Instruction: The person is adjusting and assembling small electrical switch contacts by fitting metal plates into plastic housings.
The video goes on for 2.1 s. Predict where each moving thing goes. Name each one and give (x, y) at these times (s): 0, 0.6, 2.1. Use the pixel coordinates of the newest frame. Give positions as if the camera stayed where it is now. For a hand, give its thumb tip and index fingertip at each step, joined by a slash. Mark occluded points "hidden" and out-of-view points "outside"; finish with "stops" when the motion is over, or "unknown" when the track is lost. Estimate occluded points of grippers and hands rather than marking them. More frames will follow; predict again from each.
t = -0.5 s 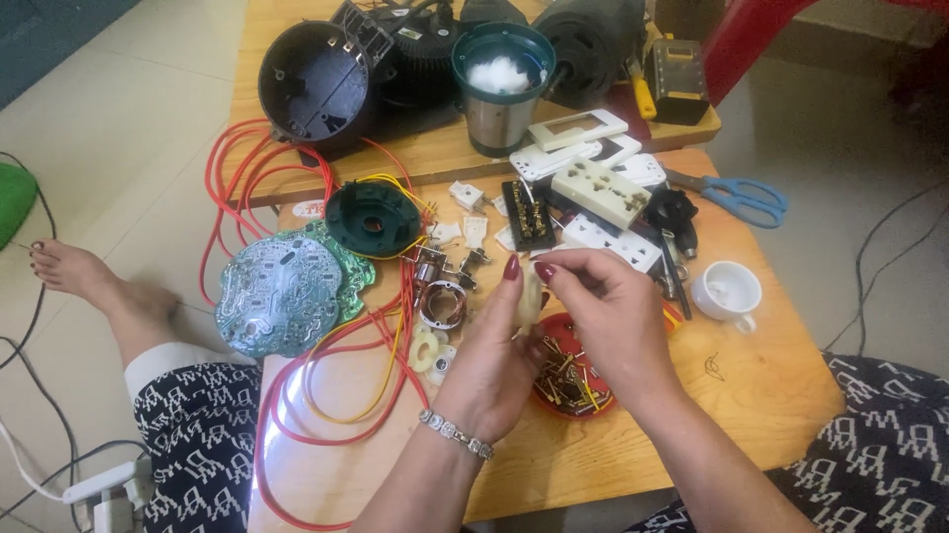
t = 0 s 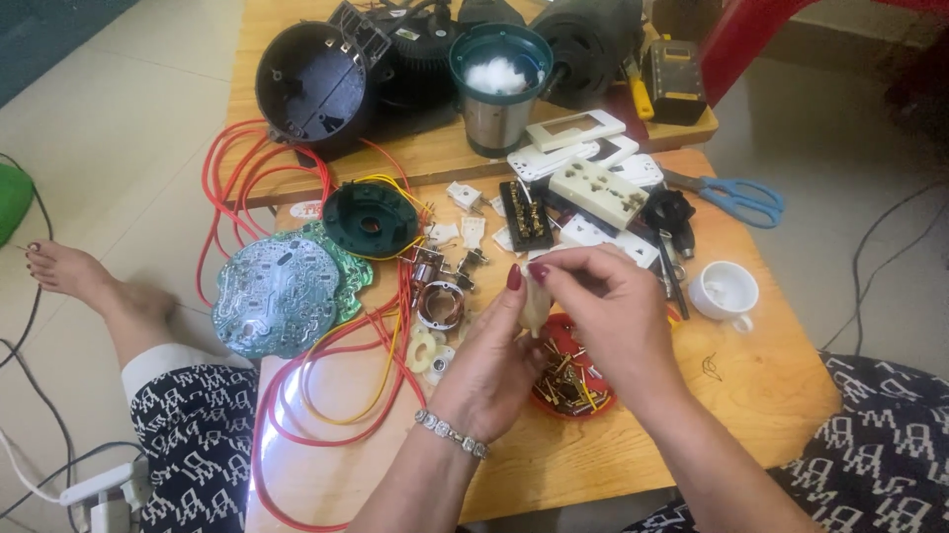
cream plastic switch housing: (532, 302) (550, 289) (511, 271)
left hand: (519, 267)/(552, 275) (564, 307)/(538, 267) (496, 257)/(510, 234)
right hand: (547, 275)/(536, 264) (561, 264)/(555, 257) (537, 284)/(527, 276)

